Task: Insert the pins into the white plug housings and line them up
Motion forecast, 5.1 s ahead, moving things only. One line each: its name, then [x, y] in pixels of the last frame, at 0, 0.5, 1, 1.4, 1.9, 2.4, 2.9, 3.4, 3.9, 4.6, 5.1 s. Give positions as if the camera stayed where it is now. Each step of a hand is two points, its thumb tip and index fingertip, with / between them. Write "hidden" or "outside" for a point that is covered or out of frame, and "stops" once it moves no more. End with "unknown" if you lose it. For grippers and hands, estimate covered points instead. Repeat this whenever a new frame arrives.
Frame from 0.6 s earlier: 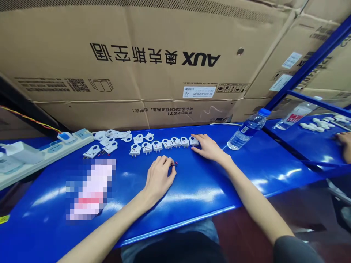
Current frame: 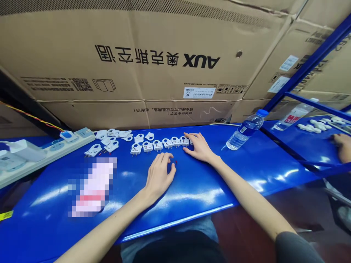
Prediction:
white plug housing: [185, 141] [174, 149] [172, 153] [173, 153] [184, 138] [185, 140] [184, 141] hidden hidden [184, 139] [184, 139]
white plug housing: [175, 142] [175, 142] [175, 142] [175, 142] [175, 142] [175, 142] [175, 142] [176, 144] [176, 144] [171, 152] [171, 152]
left hand: [171, 163]/[174, 159] [169, 157]/[170, 154] [169, 155]/[170, 156] [169, 155]/[170, 156] [171, 157]/[172, 158] [173, 162]/[175, 164] [173, 163]/[176, 164] [171, 163]/[174, 163] [170, 159]/[171, 157] [169, 155]/[168, 155] [168, 155]/[168, 156]
right hand: [184, 148]/[183, 133] [177, 159]/[170, 141] [176, 161]/[167, 146] [176, 161]/[166, 147] [185, 147]/[182, 131] [185, 148]/[183, 134] [183, 149]/[180, 137] [180, 151]/[177, 145] [181, 149]/[177, 147] [177, 155]/[173, 154] [177, 156]/[172, 156]

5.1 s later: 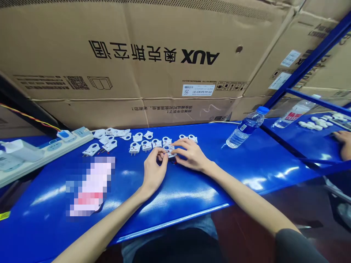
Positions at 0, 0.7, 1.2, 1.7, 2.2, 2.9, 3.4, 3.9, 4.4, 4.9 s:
white plug housing: [169, 151] [175, 143] [176, 141] hidden hidden hidden [174, 139] stops
white plug housing: [166, 141] [166, 141] [166, 141] [166, 141] [166, 144] [167, 147] [166, 148] [166, 149] [168, 142] [166, 143]
left hand: [167, 153]/[167, 155] [170, 158]/[171, 159] [171, 161]/[173, 162] [171, 162]/[172, 163] [170, 160]/[171, 161] [164, 151]/[164, 152] [164, 151]/[164, 151] [163, 151]/[164, 152] [171, 160]/[173, 162] [171, 163]/[172, 163]
right hand: [176, 154]/[171, 154] [179, 148]/[175, 146] [179, 144]/[177, 141] [174, 150]/[168, 141] [171, 149]/[169, 146] [174, 149]/[169, 149] [174, 151]/[169, 150] [173, 151]/[169, 150] [172, 146]/[170, 143] [169, 146]/[165, 142]

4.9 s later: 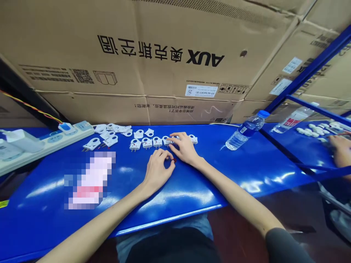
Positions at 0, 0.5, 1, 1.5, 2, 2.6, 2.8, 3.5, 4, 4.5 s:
white plug housing: [157, 142] [157, 142] [169, 144] [166, 144] [168, 141] [158, 139] stops
white plug housing: [147, 143] [147, 143] [147, 143] [147, 143] [147, 143] [147, 143] [147, 143] [145, 142] [167, 144] [166, 145]
left hand: [171, 160]/[172, 161] [165, 153]/[165, 155] [161, 148]/[161, 147] [162, 146]/[163, 148] [166, 149]/[167, 153] [172, 161]/[170, 165] [172, 160]/[169, 167] [152, 141]/[152, 149] [161, 147]/[162, 147] [164, 148]/[164, 149]
right hand: [170, 144]/[166, 140] [159, 146]/[158, 143] [176, 148]/[171, 147] [174, 150]/[169, 148] [174, 147]/[170, 145] [162, 142]/[160, 140] [162, 143]/[160, 141] [151, 145]/[149, 143] [173, 149]/[169, 148] [172, 151]/[167, 150]

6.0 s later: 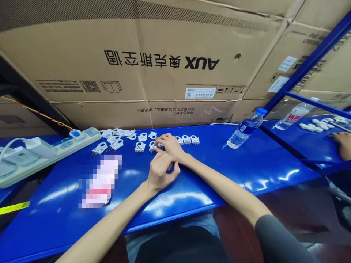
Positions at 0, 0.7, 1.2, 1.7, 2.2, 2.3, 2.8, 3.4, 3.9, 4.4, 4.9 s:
white plug housing: [140, 147] [140, 147] [139, 147] [154, 145] [172, 146] [171, 146] [170, 148] [175, 137] [147, 146] [142, 147] [143, 147]
left hand: [176, 161]/[176, 167] [176, 162]/[177, 167] [172, 161]/[174, 165] [171, 157]/[173, 161] [167, 150]/[168, 148] [167, 150]/[168, 148] [166, 149]/[167, 150] [172, 156]/[173, 158] [175, 160]/[174, 158] [178, 163]/[177, 155] [179, 163]/[180, 161]
right hand: [154, 148]/[155, 146] [156, 148]/[154, 144] [142, 153]/[141, 148] [161, 147]/[159, 145] [179, 148]/[174, 147] [178, 149]/[173, 148] [176, 150]/[172, 149] [179, 140]/[178, 138] [148, 145]/[148, 144] [149, 145]/[147, 144] [193, 144]/[188, 144]

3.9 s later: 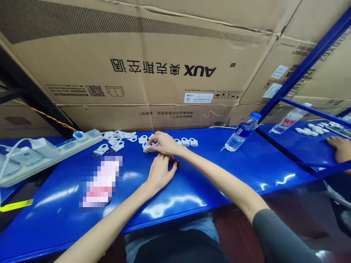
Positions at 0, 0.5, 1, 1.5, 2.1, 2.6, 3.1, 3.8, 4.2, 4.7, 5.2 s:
bunch of small red-wired pins: [176, 161] [176, 161] [176, 161] [176, 163] [173, 166] [172, 167] [171, 169] [171, 168] [170, 167] [171, 160] [170, 161]
left hand: [174, 162]/[173, 160] [177, 165]/[176, 157] [178, 164]/[179, 163] [174, 165]/[176, 160] [168, 175]/[170, 167] [169, 177]/[169, 169] [169, 178]/[167, 168] [170, 179]/[170, 167] [168, 177]/[166, 170] [167, 176]/[165, 163] [167, 177]/[165, 165]
right hand: [149, 147]/[149, 145] [150, 147]/[148, 146] [192, 146]/[187, 146] [182, 166]/[178, 159] [179, 172]/[174, 159] [176, 172]/[173, 167] [179, 169]/[174, 166] [179, 175]/[173, 168] [176, 178]/[170, 176] [179, 176]/[174, 163] [177, 175]/[173, 160]

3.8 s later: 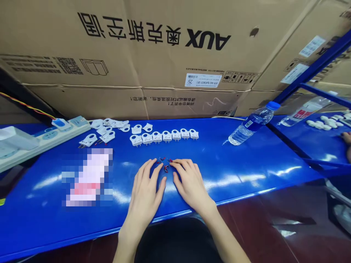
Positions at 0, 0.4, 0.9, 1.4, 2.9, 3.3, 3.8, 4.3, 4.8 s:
bunch of small red-wired pins: [165, 164] [165, 164] [166, 156] stops
left hand: [163, 177]/[164, 164] [161, 175]/[159, 166] [160, 174]/[159, 159] [161, 175]/[159, 160] [160, 177]/[168, 164] [162, 176]/[161, 160] [163, 176]/[164, 162] stops
right hand: [174, 172]/[168, 164] [170, 176]/[164, 174] [174, 173]/[169, 158] [172, 172]/[168, 155] [173, 172]/[167, 158] [173, 172]/[168, 157] [173, 173]/[165, 159] stops

